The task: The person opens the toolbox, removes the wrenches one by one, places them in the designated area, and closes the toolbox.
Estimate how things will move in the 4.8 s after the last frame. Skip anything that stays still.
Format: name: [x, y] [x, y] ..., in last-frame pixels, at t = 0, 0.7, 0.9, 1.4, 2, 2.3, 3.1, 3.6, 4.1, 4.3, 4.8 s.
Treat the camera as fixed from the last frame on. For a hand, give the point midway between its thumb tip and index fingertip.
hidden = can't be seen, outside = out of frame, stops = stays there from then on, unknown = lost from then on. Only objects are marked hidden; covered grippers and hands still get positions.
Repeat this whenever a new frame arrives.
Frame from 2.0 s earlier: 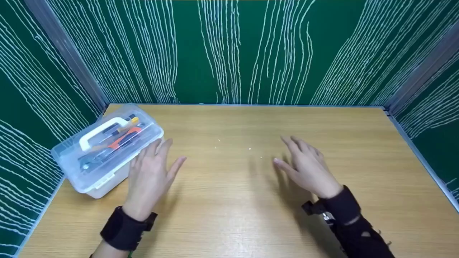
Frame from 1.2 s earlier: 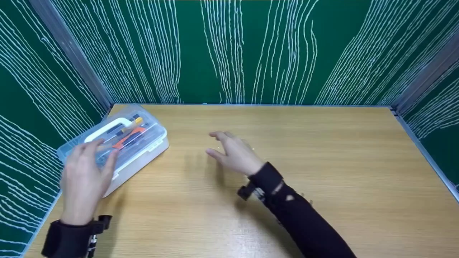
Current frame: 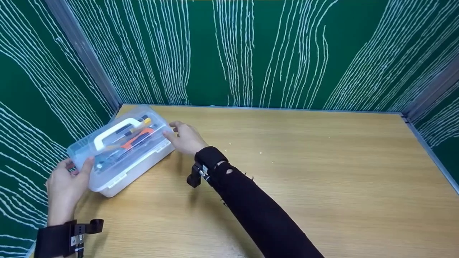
translucent plastic toolbox with white handle: [123, 151] [123, 150] [126, 150] [140, 149] [165, 145] [177, 144] [211, 146] [228, 148] [237, 150] stops
left hand: [85, 157] [89, 157] [93, 157] [108, 154] [136, 147] [148, 144] [181, 139] [200, 137] [208, 136] [208, 141] [208, 150]
right hand: [176, 126] [175, 124] [177, 124] [191, 125] [215, 128] [227, 131] [262, 144] [281, 155] [293, 157] [292, 134] [286, 125]

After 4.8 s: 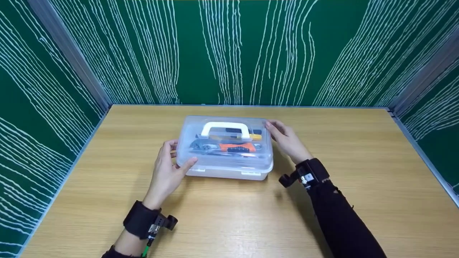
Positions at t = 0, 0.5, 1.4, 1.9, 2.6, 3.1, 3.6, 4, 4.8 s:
translucent plastic toolbox with white handle: [225, 148] [232, 152] [254, 163] [259, 167] [258, 171] stops
left hand: [197, 148] [201, 145] [223, 136] [234, 139] [239, 146] [239, 147] [241, 148] [241, 150] [249, 157]
right hand: [275, 122] [285, 134] [305, 174] [306, 191] [301, 202] [299, 192] [299, 190] [301, 190] [299, 163]

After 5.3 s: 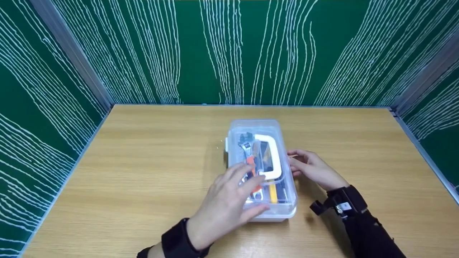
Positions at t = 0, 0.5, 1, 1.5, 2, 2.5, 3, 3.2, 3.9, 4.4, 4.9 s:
left hand: [276, 191] [279, 198] [279, 198] [279, 197] [278, 197] [279, 197] [278, 197] [277, 197] [254, 169] [249, 162] [248, 164]
right hand: [293, 156] [292, 159] [291, 159] [294, 158] [297, 155] [302, 155] [307, 159] [306, 162] [300, 169] [296, 156] [297, 159]

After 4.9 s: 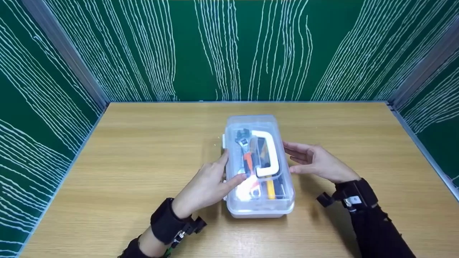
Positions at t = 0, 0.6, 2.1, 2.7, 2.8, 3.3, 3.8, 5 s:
left hand: [245, 160] [251, 160] [289, 191] [304, 185] [304, 185] [305, 184] [304, 185] [295, 186]
right hand: [295, 155] [298, 155] [302, 140] [302, 140] [301, 140] [297, 145] [296, 147] [297, 150]

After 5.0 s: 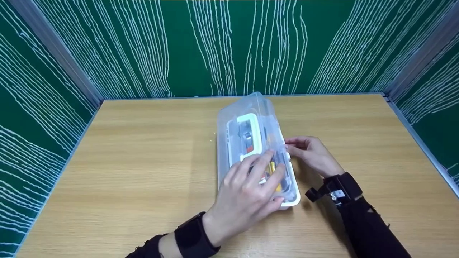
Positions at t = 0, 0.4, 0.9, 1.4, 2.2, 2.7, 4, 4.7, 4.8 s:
translucent plastic toolbox with white handle: [257, 156] [257, 156] [256, 155] [255, 155] [253, 156] [251, 157] [238, 158] [234, 159] [233, 159]
left hand: [291, 180] [288, 179] [284, 180] [273, 177] [251, 178] [236, 175] [199, 180] [186, 182] [184, 183]

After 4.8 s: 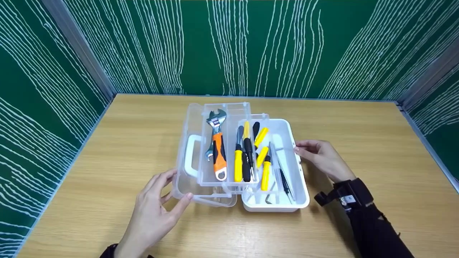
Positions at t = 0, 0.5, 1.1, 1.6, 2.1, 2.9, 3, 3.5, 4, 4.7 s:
left hand: [195, 179] [193, 184] [193, 189] [196, 188] [199, 188] [196, 187] [194, 185] [186, 177] [183, 168] [190, 153]
right hand: [302, 146] [303, 147] [302, 146] [305, 146] [307, 146] [308, 146] [308, 146] [310, 143] [312, 140] [310, 139]

